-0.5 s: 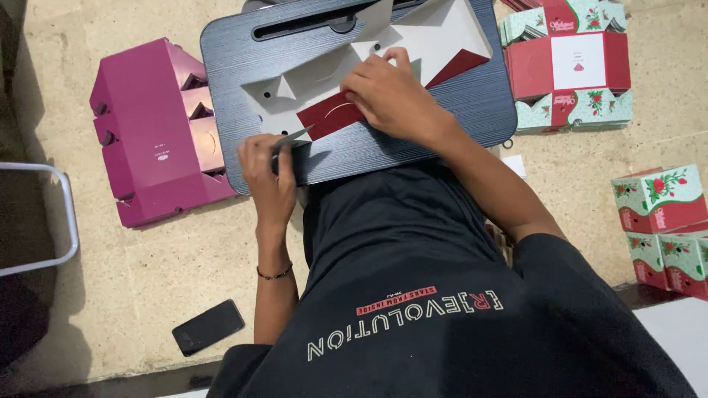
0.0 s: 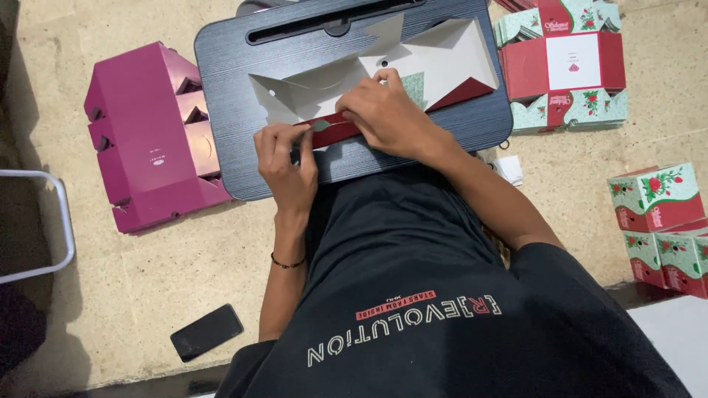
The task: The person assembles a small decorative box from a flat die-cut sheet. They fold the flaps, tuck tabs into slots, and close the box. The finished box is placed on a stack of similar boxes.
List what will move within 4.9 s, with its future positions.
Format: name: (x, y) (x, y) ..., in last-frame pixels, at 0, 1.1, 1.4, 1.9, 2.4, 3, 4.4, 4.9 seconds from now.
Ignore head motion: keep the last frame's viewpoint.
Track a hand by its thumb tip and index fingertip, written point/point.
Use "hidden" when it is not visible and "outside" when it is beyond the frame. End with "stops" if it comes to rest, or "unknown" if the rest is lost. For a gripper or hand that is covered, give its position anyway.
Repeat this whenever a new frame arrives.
red and green floral box: (371, 86) (348, 65) (345, 74) (391, 70) (362, 48) (345, 48) (384, 64) (385, 58)
left hand: (307, 128)/(306, 126) (359, 129)/(361, 114) (310, 128)/(314, 121) (360, 109)/(363, 91) (343, 82)/(339, 81) (353, 80)/(348, 76) (374, 91)/(371, 89) (371, 89)/(369, 91)
right hand: (346, 112)/(343, 111) (369, 101)/(348, 81) (400, 87)/(393, 82) (426, 106)/(445, 110) (459, 71)/(455, 72) (414, 63)/(416, 59) (405, 112)/(416, 99) (417, 85)/(427, 87)

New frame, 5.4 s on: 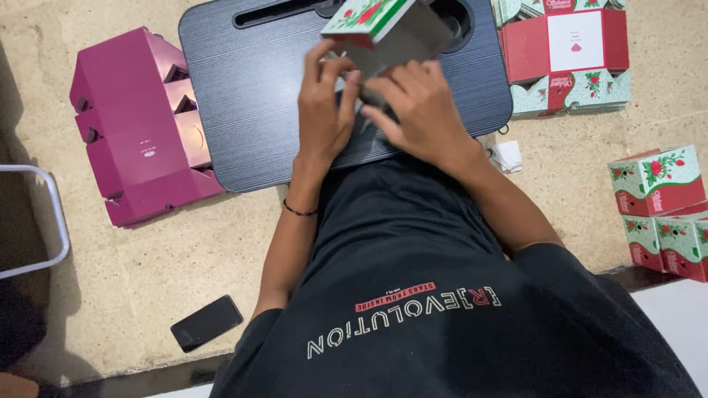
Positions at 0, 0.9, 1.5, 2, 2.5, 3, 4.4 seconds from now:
red and green floral box: (385, 46) (373, 45) (370, 52) (366, 48) (371, 54) stops
left hand: (352, 73)/(350, 65) (324, 43)/(318, 45) (315, 26)/(312, 31) (313, 52)/(309, 52) (321, 79)/(318, 70) (325, 90)/(328, 82) (326, 50)/(311, 25)
right hand: (365, 105)/(372, 86) (423, 28)/(431, 26) (434, 37)/(441, 37) (410, 42)/(433, 49) (415, 68)/(420, 52) (413, 75)/(413, 67) (408, 23)/(430, 39)

